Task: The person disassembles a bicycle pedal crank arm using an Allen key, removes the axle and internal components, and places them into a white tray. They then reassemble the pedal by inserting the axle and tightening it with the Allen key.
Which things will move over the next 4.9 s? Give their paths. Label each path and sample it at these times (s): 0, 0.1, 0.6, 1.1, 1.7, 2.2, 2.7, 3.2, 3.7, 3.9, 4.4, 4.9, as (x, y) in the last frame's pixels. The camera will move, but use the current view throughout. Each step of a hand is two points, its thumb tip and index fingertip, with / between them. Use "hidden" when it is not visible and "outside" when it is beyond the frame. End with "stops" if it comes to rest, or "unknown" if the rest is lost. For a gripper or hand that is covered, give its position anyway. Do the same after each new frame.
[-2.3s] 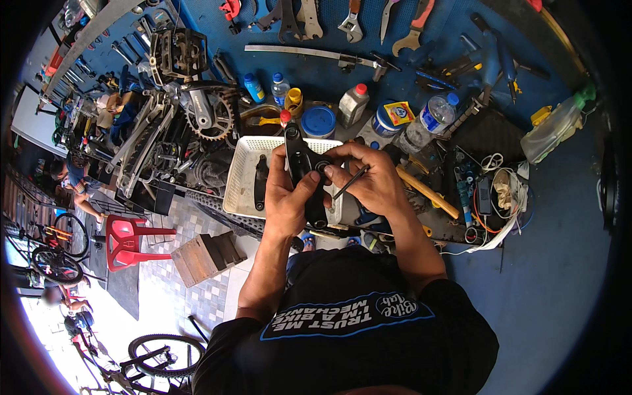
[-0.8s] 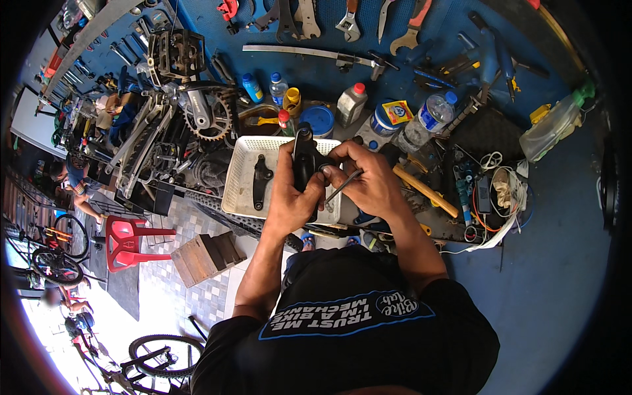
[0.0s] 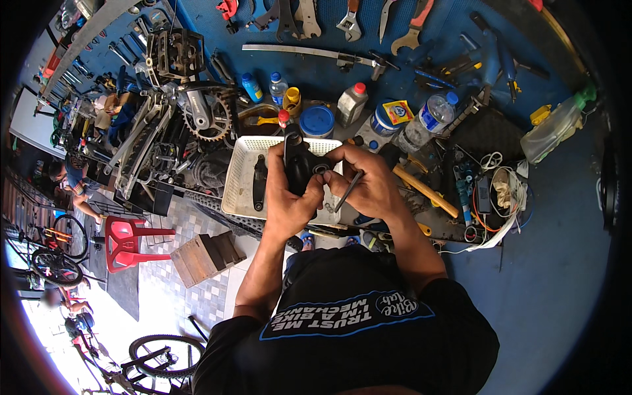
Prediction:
black crank-like link arm with bearings: (300, 168) (300, 168) (301, 164) (304, 165) (299, 171) (297, 170) (298, 167) (300, 158) (310, 159) (309, 158) (310, 158) (309, 174)
dark Allen key: (348, 192) (345, 193) (345, 191) (343, 198) (353, 187) (356, 189) (353, 196) (340, 199) (338, 202) (350, 222) (347, 206) (350, 184)
left hand: (318, 177)/(301, 146) (315, 178)/(299, 149) (316, 175)/(306, 145) (318, 175)/(306, 149) (306, 179)/(302, 142) (311, 166)/(301, 145) (313, 168)/(297, 143) (307, 178)/(293, 140) (309, 181)/(303, 141) (311, 177)/(302, 139) (312, 179)/(303, 142) (308, 162)/(312, 156)
right hand: (326, 178)/(330, 165) (326, 177)/(329, 163) (325, 177)/(327, 168) (326, 177)/(335, 164) (327, 177)/(324, 152) (331, 175)/(329, 153) (337, 174)/(330, 157) (343, 184)/(319, 161) (338, 188)/(322, 166) (332, 188)/(319, 167) (330, 186)/(323, 163) (322, 178)/(323, 169)

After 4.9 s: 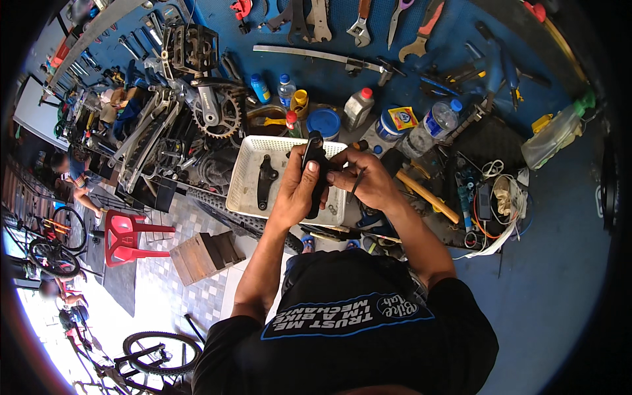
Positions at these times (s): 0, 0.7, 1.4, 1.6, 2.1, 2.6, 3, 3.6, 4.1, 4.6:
black crank-like link arm with bearings: (316, 174) (310, 175) (317, 176) (319, 173) (305, 177) (303, 174) (235, 174) (242, 171) (253, 172) (265, 177)
black crank-like link arm with bearings: (266, 181) (266, 181) (266, 181) (266, 181) (266, 181) (266, 181) (266, 181) (267, 187) (273, 188) (281, 175)
dark Allen key: (355, 185) (353, 184) (360, 177) (348, 169) (325, 177) (336, 176) (305, 179) (267, 168) (277, 173) (302, 166)
left hand: (316, 161)/(319, 156) (308, 156)/(316, 158) (318, 156)/(327, 155) (328, 163)/(325, 156) (305, 161)/(307, 155) (301, 167)/(300, 157) (227, 160)/(223, 150) (237, 166)/(231, 155) (248, 165)/(244, 156) (263, 163)/(262, 157)
right hand: (328, 178)/(329, 170) (329, 179)/(327, 176) (333, 173)/(332, 180) (333, 174)/(328, 173) (317, 183)/(312, 177) (322, 177)/(325, 163) (300, 181)/(302, 170) (265, 170)/(267, 160) (277, 176)/(282, 166) (296, 171)/(309, 160)

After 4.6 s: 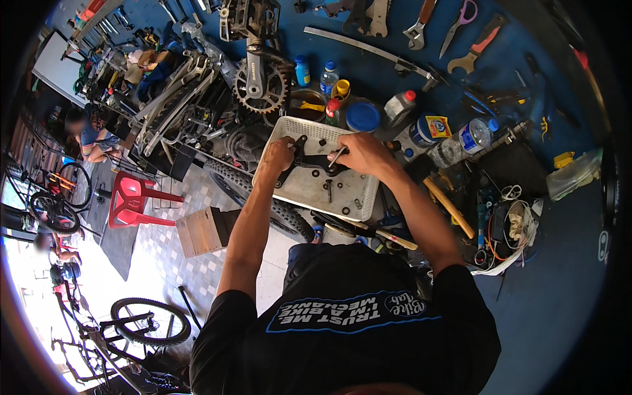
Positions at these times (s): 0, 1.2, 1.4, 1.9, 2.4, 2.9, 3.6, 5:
black crank-like link arm with bearings: (318, 161) (336, 140) (339, 140) (337, 143) (352, 156) (345, 135) (349, 128) (320, 170)
dark Allen key: (337, 156) (374, 165) (372, 165) (371, 175) (386, 187) (395, 165) (397, 182) hidden
left hand: (293, 146)/(292, 140) (323, 123)/(332, 115) (329, 122)/(336, 127) (317, 114)/(340, 117) (323, 118)/(371, 133) (356, 143)/(350, 126) (346, 149)/(337, 128) (325, 168)/(324, 170)
right hand: (330, 159)/(344, 151) (351, 167)/(349, 157) (352, 166)/(349, 153) (351, 174)/(352, 156) (367, 163)/(364, 148) (383, 138)/(383, 117) (369, 178)/(359, 132) (424, 196)/(432, 190)

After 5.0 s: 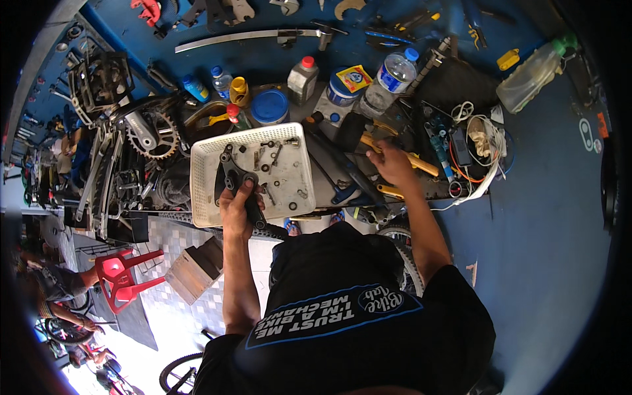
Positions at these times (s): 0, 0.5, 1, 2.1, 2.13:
black crank-like link arm with bearings: (242, 186) (252, 192) (255, 194) (248, 230) (248, 231)
thin metal pick: hidden (368, 155) (363, 155) (281, 224) (281, 222)
left hand: (248, 180)/(250, 180) (259, 183)/(261, 185) (249, 188)/(265, 189) (223, 216)/(249, 224) (222, 219)/(248, 226)
right hand: (369, 154)/(376, 144) (377, 175)/(376, 163) (373, 163)/(370, 152) (285, 227)/(280, 220) (290, 218)/(288, 210)

